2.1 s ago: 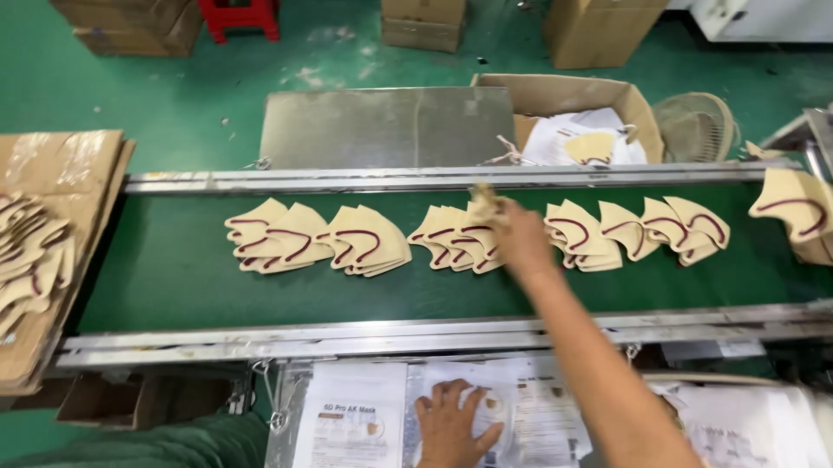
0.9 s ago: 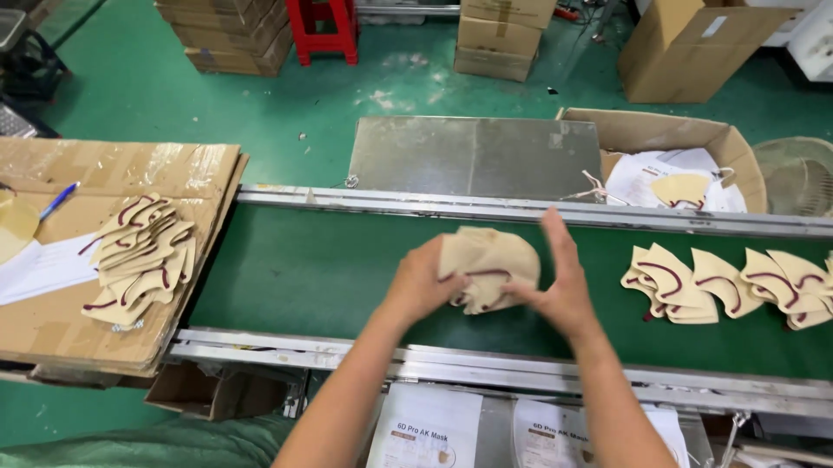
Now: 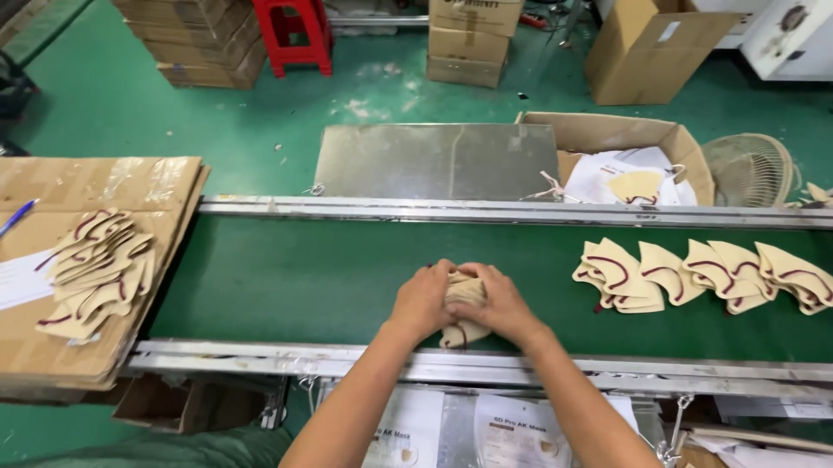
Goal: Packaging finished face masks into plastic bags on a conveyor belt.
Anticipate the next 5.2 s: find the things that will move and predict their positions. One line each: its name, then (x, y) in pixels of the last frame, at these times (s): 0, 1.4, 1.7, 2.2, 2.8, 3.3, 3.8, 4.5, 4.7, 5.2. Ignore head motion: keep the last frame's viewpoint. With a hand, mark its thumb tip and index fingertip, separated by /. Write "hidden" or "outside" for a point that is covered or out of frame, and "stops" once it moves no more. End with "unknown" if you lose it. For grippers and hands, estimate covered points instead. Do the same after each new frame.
stack of beige face masks: (463, 306) (411, 308) (418, 330) (516, 384) (478, 422) (499, 464) (476, 448) (469, 464) outside outside
white printed plastic mask bag: (406, 432) (406, 432) (406, 432) outside outside outside outside outside outside outside
left hand: (458, 314)/(452, 271) (402, 332)/(404, 266) (402, 341)/(372, 275) (395, 439)/(393, 433) outside outside outside outside/(438, 443) outside/(448, 467) outside
right hand: (450, 308)/(458, 262) (394, 333)/(407, 274) (432, 333)/(434, 297) (525, 382)/(530, 347) (470, 451)/(470, 411) (510, 459)/(487, 412) outside/(460, 427) outside outside outside

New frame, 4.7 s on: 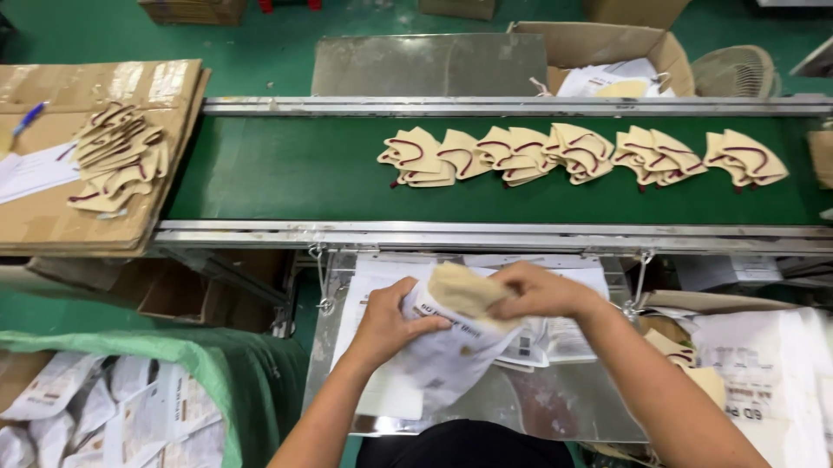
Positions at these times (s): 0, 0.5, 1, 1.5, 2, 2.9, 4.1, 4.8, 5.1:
stack of beige face masks: (466, 292) (498, 298) hidden hidden hidden hidden hidden hidden hidden
white printed plastic mask bag: (449, 342) (475, 333) (460, 352) (442, 341) (528, 306) (514, 303) stops
stack of beige face masks: (540, 155) (540, 155) (540, 155) (540, 155) (540, 155) (368, 121) (431, 141) (435, 119) (434, 134)
left hand: (455, 330)/(436, 293) (482, 342)/(465, 310) (450, 314)/(447, 309) (439, 301)/(436, 301) (501, 277)/(472, 264) (347, 170)/(323, 164) (423, 172)/(417, 168) (444, 222)/(439, 152) (448, 191)/(431, 155)
right hand: (493, 317)/(469, 301) (490, 341)/(474, 331) (472, 330)/(462, 324) (466, 338)/(467, 336) (564, 180)/(606, 152) (419, 176)/(421, 140) (525, 135)/(522, 115) (432, 196)/(450, 123) (443, 169)/(445, 146)

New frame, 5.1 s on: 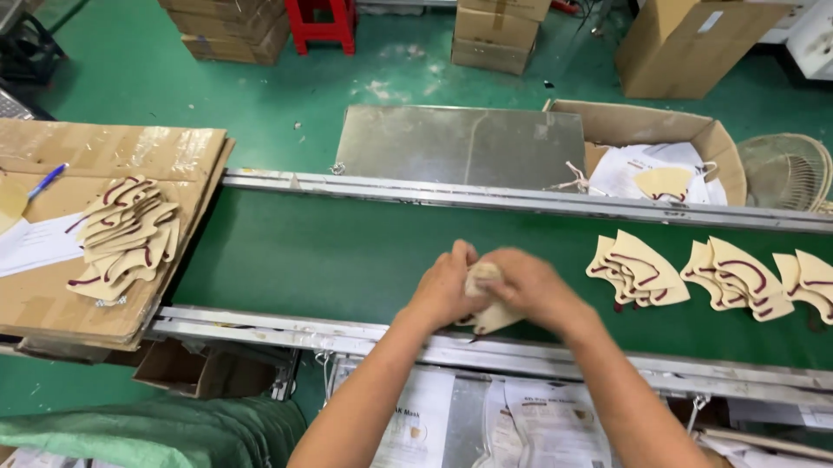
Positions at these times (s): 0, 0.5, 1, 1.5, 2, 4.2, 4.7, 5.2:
stack of beige face masks: (487, 294) (503, 272) (481, 301) (495, 291) (410, 288) hidden outside outside
white printed plastic mask bag: (414, 421) (414, 421) (414, 421) (414, 421) (414, 421) hidden outside outside
left hand: (483, 299)/(467, 256) (398, 286)/(379, 268) (482, 319)/(475, 249) (495, 313)/(493, 257) (431, 294)/(404, 252) unknown
right hand: (481, 283)/(484, 254) (499, 264)/(498, 252) (480, 289)/(492, 265) (478, 307)/(500, 260) (494, 260)/(481, 234) unknown

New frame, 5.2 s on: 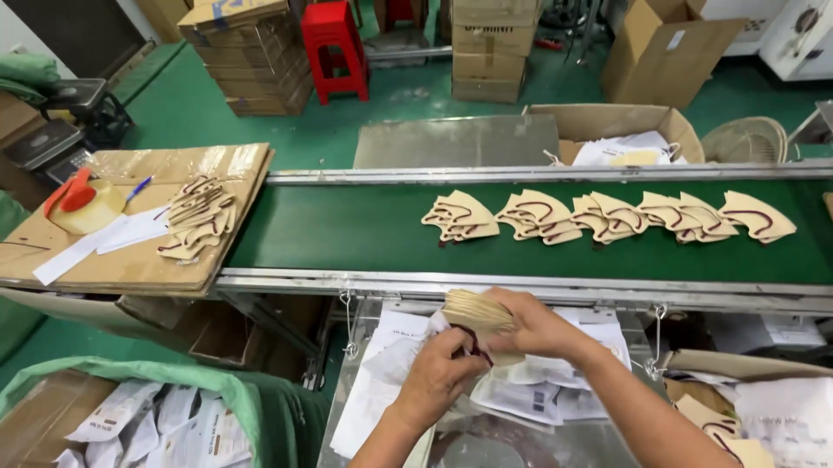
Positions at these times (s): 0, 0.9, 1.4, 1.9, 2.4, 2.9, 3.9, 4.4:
stack of beige face masks: (479, 320) (492, 361) (504, 364) hidden hidden hidden hidden hidden
white printed plastic mask bag: (419, 348) (483, 397) (491, 402) (465, 404) (478, 359) (545, 348) stops
stack of beige face masks: (586, 217) (586, 217) (586, 217) (586, 217) (586, 217) (480, 217) (447, 214) (511, 218)
left hand: (476, 374)/(484, 368) (481, 391)/(464, 363) (487, 386)/(476, 371) (456, 361)/(452, 363) (457, 318)/(458, 321) (498, 317)/(493, 306) (448, 226)/(443, 211) (501, 254)/(498, 209)
right hand: (488, 348)/(476, 312) (513, 403)/(499, 392) (499, 400)/(487, 393) (455, 373)/(453, 362) (570, 372)/(576, 378) (574, 217)/(576, 207) (462, 248)/(469, 215) (499, 247)/(519, 187)

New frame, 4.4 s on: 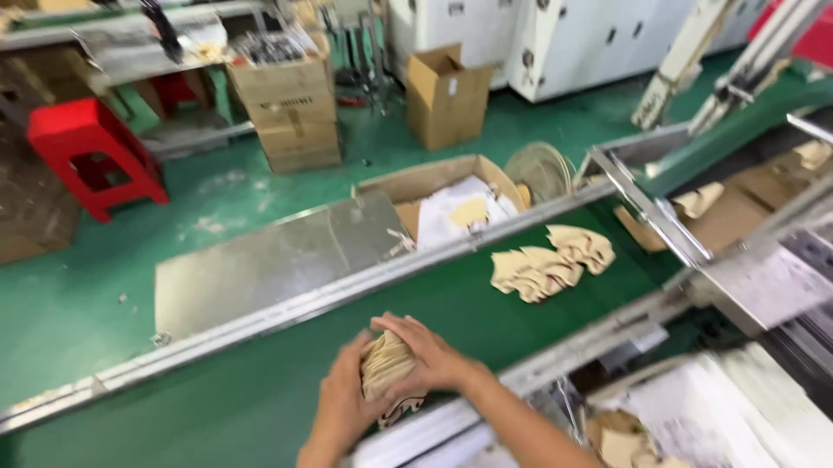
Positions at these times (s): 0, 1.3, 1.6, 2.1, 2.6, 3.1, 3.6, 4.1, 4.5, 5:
stack of beige face masks: (391, 368) (313, 402) (317, 412) (343, 430) outside outside outside outside outside outside
left hand: (392, 392)/(368, 338) (324, 426)/(303, 361) (333, 416)/(289, 365) outside outside outside outside outside outside outside
right hand: (387, 391)/(382, 310) (315, 414)/(317, 355) (331, 379)/(330, 363) (345, 376)/(337, 367) outside outside/(403, 457) outside outside outside outside

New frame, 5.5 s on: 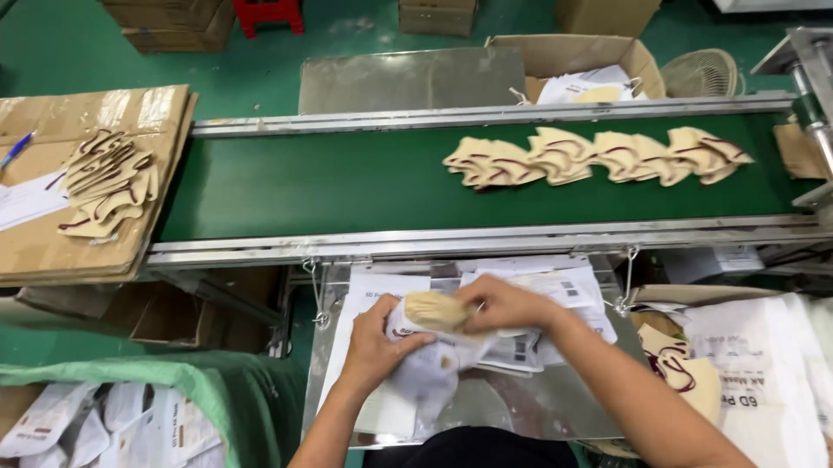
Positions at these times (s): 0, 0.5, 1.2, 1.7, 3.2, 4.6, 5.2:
white printed plastic mask bag: (436, 354) (500, 318) (493, 334) (500, 304) hidden hidden hidden
stack of beige face masks: (592, 157) (592, 157) (592, 157) (592, 157) (491, 148) (442, 142) (480, 151)
left hand: (437, 342)/(414, 317) (464, 328)/(453, 312) (430, 330)/(425, 319) (464, 287)/(449, 299) unknown
right hand: (466, 333)/(454, 325) (504, 331)/(488, 318) (477, 351)/(478, 346) (582, 287)/(588, 280) (590, 172)/(612, 138) (456, 178)/(465, 142) (466, 199)/(472, 135)

